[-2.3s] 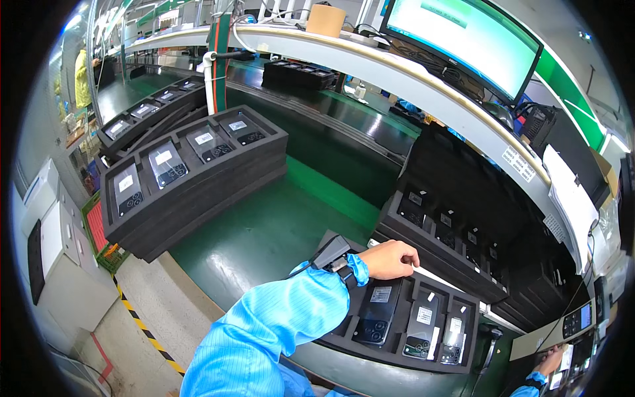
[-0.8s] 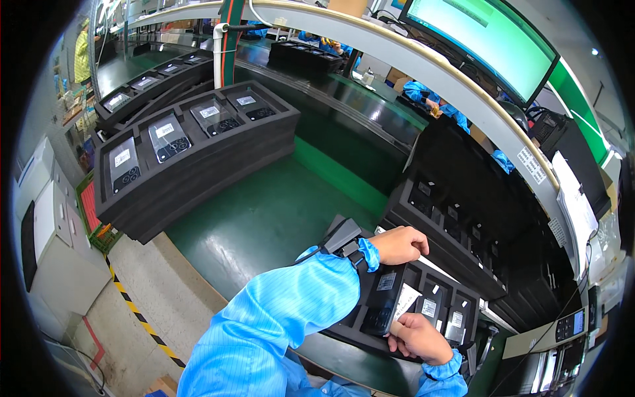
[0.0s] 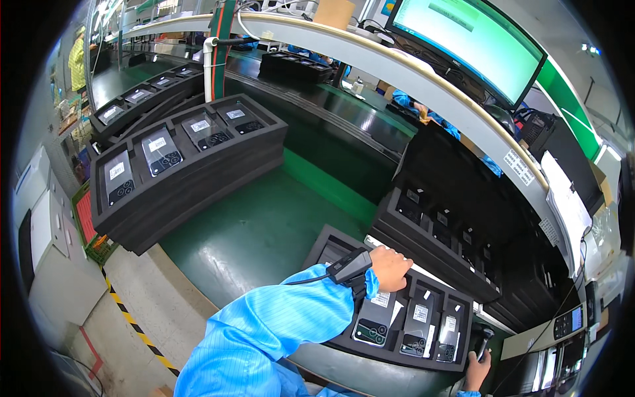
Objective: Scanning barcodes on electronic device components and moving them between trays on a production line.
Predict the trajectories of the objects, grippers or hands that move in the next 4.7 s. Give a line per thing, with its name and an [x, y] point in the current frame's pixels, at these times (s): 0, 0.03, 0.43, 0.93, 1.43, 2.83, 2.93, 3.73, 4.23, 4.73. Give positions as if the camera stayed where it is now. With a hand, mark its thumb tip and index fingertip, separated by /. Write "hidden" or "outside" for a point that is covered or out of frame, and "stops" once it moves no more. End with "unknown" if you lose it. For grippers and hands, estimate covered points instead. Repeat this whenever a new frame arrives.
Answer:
black barcode scanner: [483, 342] [483, 342] [496, 343] [371, 302] [455, 329] [478, 350] stops
left hand: [399, 280]/[402, 267] [399, 280]/[402, 267] [398, 267]/[396, 251] [350, 230]/[349, 232] [359, 264]/[348, 241] [355, 254]/[353, 240] unknown
right hand: [474, 354]/[486, 350] [474, 353]/[484, 349] [490, 339]/[488, 338] [360, 313]/[353, 312] [448, 336]/[444, 331] [472, 349]/[471, 350] [473, 348]/[472, 349] [472, 351]/[472, 353] [529, 356]/[534, 357] [557, 350]/[548, 347]

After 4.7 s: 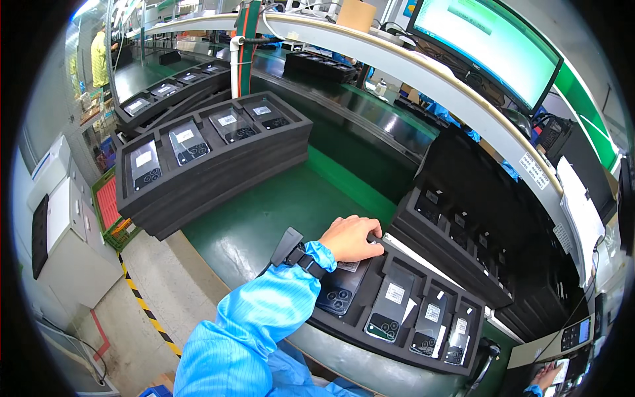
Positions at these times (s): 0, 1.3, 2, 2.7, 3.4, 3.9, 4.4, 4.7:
black foam tray of phones: [405, 303] [405, 303] [405, 303] [446, 276] [466, 243] [468, 239] [473, 236] [473, 236]
dark phone housing with green camera rings: [390, 304] [390, 304] [390, 304] [428, 273] [463, 234] [465, 224] stops
dark blue phone housing: [343, 284] [333, 278] [333, 283] [371, 243] [431, 210] [434, 199] stops
white printed label: [409, 310] [409, 310] [409, 310] [450, 283] [475, 242] [476, 230] stops
white printed label: [561, 371] [386, 281] [353, 296] [393, 264] [444, 222] [447, 211] stops
left hand: [378, 248]/[374, 236] [365, 236]/[373, 226] [371, 244]/[368, 224] [343, 254]/[337, 222] [417, 203]/[411, 191] [426, 192]/[402, 186] [380, 257]/[377, 255] [378, 262]/[374, 253]
right hand: [562, 364]/[554, 361] [387, 310]/[378, 315] [473, 365]/[477, 363] [516, 346]/[517, 341] [517, 301]/[523, 297] [513, 287]/[522, 286] [476, 361]/[476, 364] [477, 359]/[463, 352]

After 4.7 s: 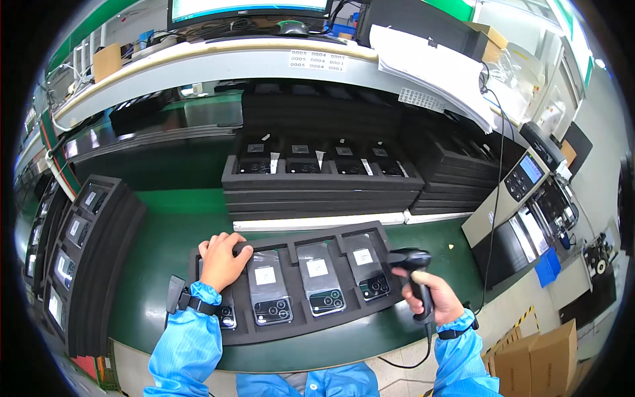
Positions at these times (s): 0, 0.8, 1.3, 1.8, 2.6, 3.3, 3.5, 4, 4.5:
black barcode scanner: [417, 273] [437, 262] [426, 248] [425, 243] [422, 244] [423, 244] [421, 243] [422, 253] [422, 253]
dark phone housing in clear film: [366, 266] [366, 266] [344, 281] [333, 283] [336, 273] [339, 273] stops
white printed label: hidden hidden hidden hidden hidden hidden hidden [531, 221] [513, 241]
left hand: [249, 251]/[242, 245] [382, 255]/[378, 238] [363, 256]/[358, 242] [351, 242]/[341, 213] [346, 246]/[334, 210] [346, 247]/[334, 213] [345, 247]/[333, 216] [332, 246]/[328, 222] [335, 247]/[330, 225]
right hand: [417, 273]/[399, 273] [432, 269]/[433, 268] [423, 253]/[424, 255] [422, 248]/[424, 250] [418, 251]/[420, 255] [418, 252]/[421, 257] [417, 253]/[421, 257] [505, 223]/[505, 222] [498, 241]/[490, 243]

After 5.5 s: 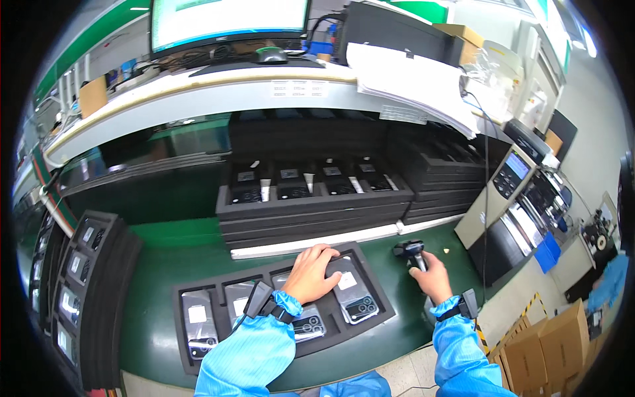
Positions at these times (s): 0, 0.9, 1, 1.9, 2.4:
black barcode scanner: [415, 257] [392, 277] [409, 264] stops
left hand: [339, 275]/[334, 255] [310, 282]/[310, 266] [312, 282]/[311, 266] [306, 270]/[299, 263] [297, 275]/[289, 270]
right hand: [413, 271]/[425, 251] [391, 287]/[388, 283] [408, 275]/[407, 268] [417, 244]/[427, 236] outside

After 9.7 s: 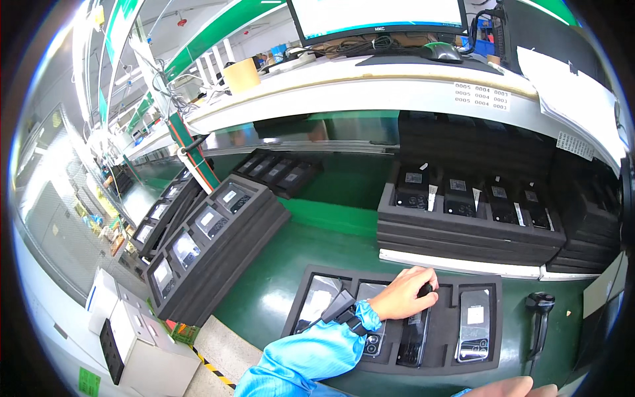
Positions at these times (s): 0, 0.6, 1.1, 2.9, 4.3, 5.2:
dark phone housing with green camera rings: [414, 332] [414, 331] [411, 328] [424, 324] stops
black foam tray of phones: [277, 174] [277, 174] [277, 174] [277, 174] [324, 180] [248, 189]
left hand: [432, 298]/[429, 288] [432, 297]/[427, 287] [427, 295]/[426, 291] [401, 284]/[400, 277] [376, 207]/[374, 199] [209, 192]/[204, 199]

